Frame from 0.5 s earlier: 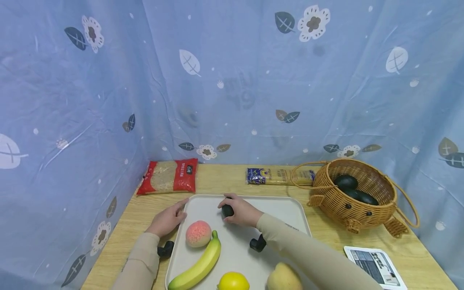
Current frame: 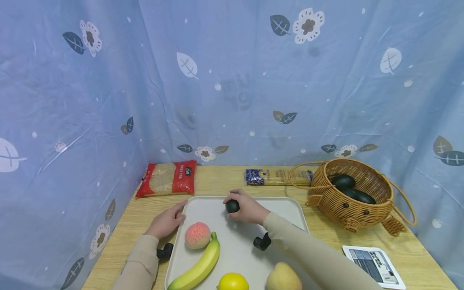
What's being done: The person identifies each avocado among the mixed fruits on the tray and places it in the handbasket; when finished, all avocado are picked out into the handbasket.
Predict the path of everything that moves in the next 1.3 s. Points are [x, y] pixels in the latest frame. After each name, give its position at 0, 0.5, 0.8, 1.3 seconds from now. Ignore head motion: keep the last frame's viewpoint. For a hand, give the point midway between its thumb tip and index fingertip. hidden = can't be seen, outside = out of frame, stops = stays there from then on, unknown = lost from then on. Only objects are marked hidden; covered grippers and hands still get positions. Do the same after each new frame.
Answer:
dark green avocado: [233, 205] [254, 175] [285, 156] [335, 156]
right hand: [227, 211] [248, 178] [278, 156] [329, 153]

